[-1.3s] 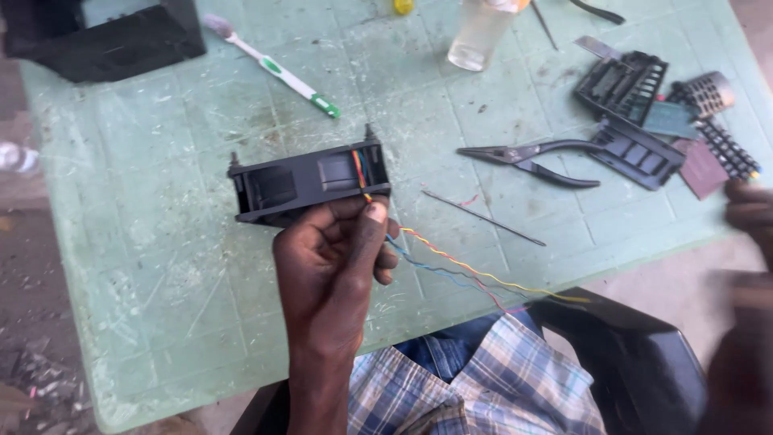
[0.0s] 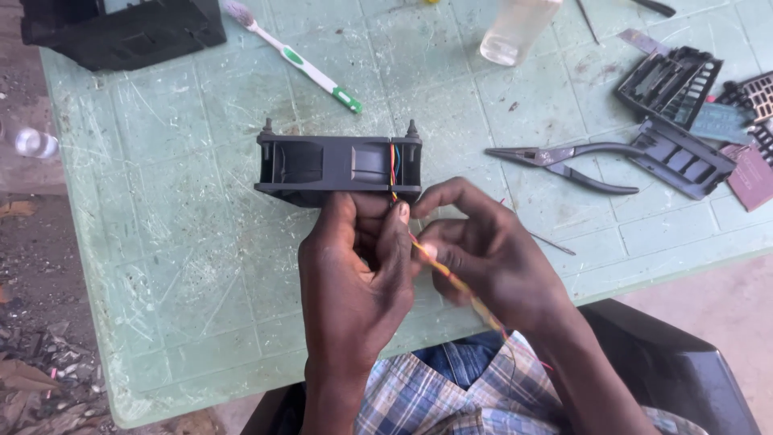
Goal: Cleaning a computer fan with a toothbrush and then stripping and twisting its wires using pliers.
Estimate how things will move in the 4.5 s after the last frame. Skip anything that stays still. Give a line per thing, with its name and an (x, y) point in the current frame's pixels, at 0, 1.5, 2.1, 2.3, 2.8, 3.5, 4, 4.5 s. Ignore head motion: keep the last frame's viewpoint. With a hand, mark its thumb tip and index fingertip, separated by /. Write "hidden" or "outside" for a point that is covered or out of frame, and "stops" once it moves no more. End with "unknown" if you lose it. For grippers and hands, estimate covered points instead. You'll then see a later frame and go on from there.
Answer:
black computer fan with colored wires: (338, 167) (340, 174) (309, 121) (308, 122) (318, 115) (314, 109) stops
left hand: (403, 210)/(396, 222) (406, 235)/(416, 233) (373, 160)/(376, 182) (375, 159)/(387, 179) (386, 153)/(396, 179) (382, 145)/(394, 153) (383, 164)/(397, 172) (387, 162)/(402, 176)
right hand: (415, 259)/(420, 225) (398, 229)/(398, 115) (362, 136)/(339, 55) (370, 132)/(364, 21) (394, 184)/(404, 182) (419, 160)/(400, 183) (404, 181)/(389, 209) (426, 227)/(427, 177)

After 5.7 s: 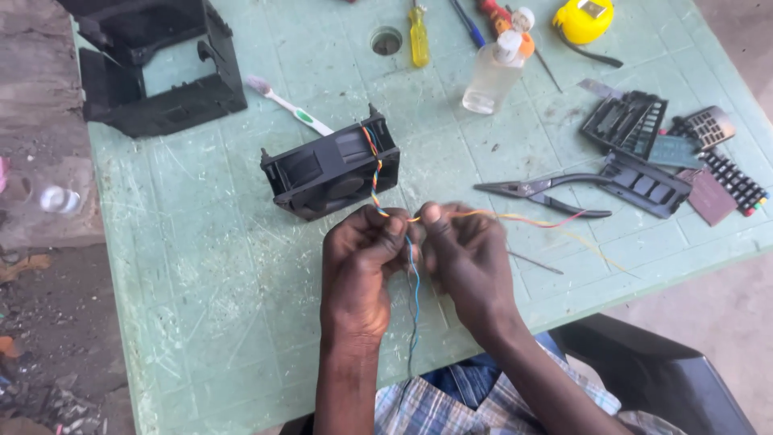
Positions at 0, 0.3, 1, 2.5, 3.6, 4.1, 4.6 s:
left hand: (405, 217)/(401, 227) (401, 215)/(397, 223) (393, 210)/(398, 220) (389, 213)/(402, 216) (399, 236)/(404, 244) (401, 230)/(407, 234) (408, 235)/(414, 233)
right hand: (431, 207)/(421, 243) (426, 254)/(440, 206) (416, 221)/(418, 228) (418, 237)/(419, 257) (415, 286)/(425, 264) (420, 263)/(421, 235) (423, 245)/(422, 258)

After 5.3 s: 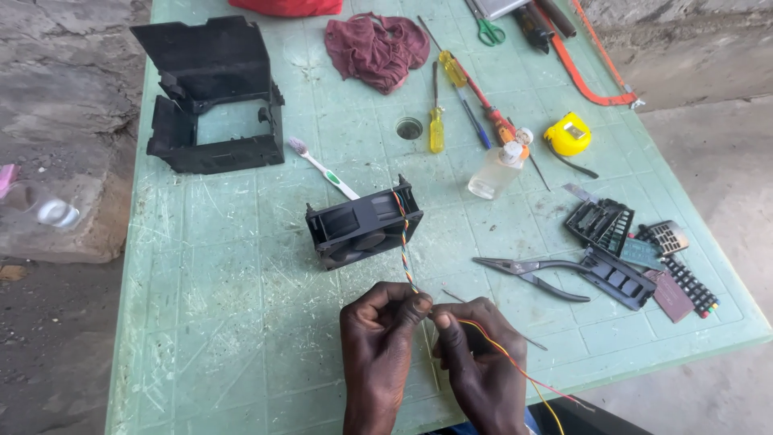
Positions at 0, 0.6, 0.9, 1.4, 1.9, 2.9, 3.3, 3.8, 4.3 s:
black computer fan with colored wires: (364, 226) (363, 230) (364, 228) (364, 227) (364, 230) (373, 232) (369, 233) (373, 231) (374, 240)
left hand: (430, 295)/(426, 305) (408, 292)/(434, 302) (425, 310)/(433, 320) (419, 316)/(419, 334) (386, 326)/(384, 333) (409, 339)/(381, 364) (390, 333)/(380, 352) (407, 337)/(406, 341) (417, 346)/(398, 361)
right hand: (440, 314)/(432, 320) (442, 321)/(419, 335) (438, 333)/(426, 364) (429, 269)/(408, 274) (395, 264)/(407, 279) (395, 274)/(410, 286) (386, 272)/(403, 289) (419, 242)/(391, 238) (413, 251)/(412, 258)

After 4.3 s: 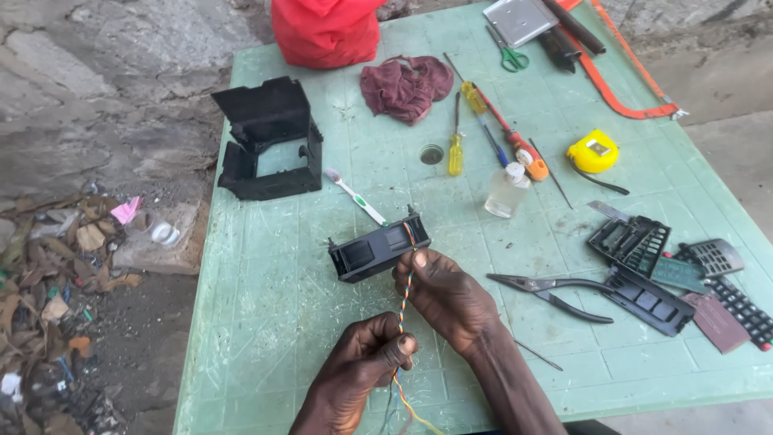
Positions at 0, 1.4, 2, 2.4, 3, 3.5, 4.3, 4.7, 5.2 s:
black computer fan with colored wires: (379, 248) (361, 237) (354, 229) (351, 217) (348, 214) (345, 214) (349, 205) stops
left hand: (414, 342)/(396, 354) (384, 332)/(380, 345) (376, 351)/(370, 333) (368, 309)/(359, 332) (402, 297)/(383, 319) (391, 297)/(400, 308) (390, 311)/(400, 297) (399, 303)/(397, 305) (395, 301)/(401, 296)
right hand: (415, 258)/(414, 264) (401, 240)/(389, 243) (381, 247)/(379, 248) (418, 228)/(417, 196) (371, 214)/(371, 172) (367, 223)/(369, 168) (404, 320)/(412, 312) (400, 326)/(396, 325) (403, 319)/(405, 315)

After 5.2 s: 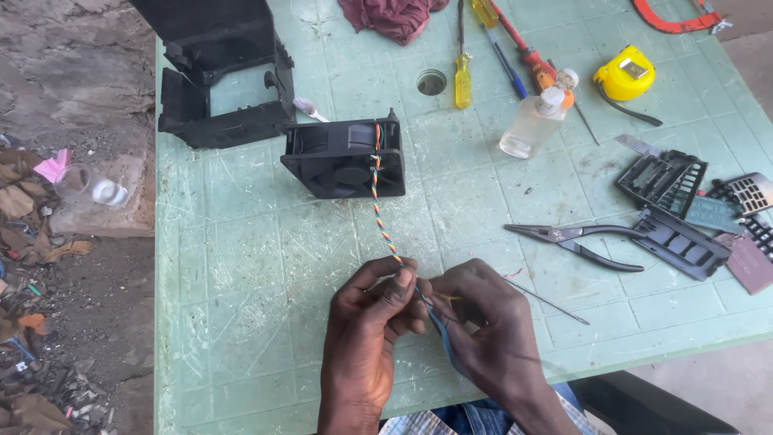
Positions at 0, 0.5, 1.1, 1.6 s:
right hand: (424, 299)/(425, 294) (430, 305)/(427, 283) (433, 278)/(425, 295) (437, 271)/(427, 286)

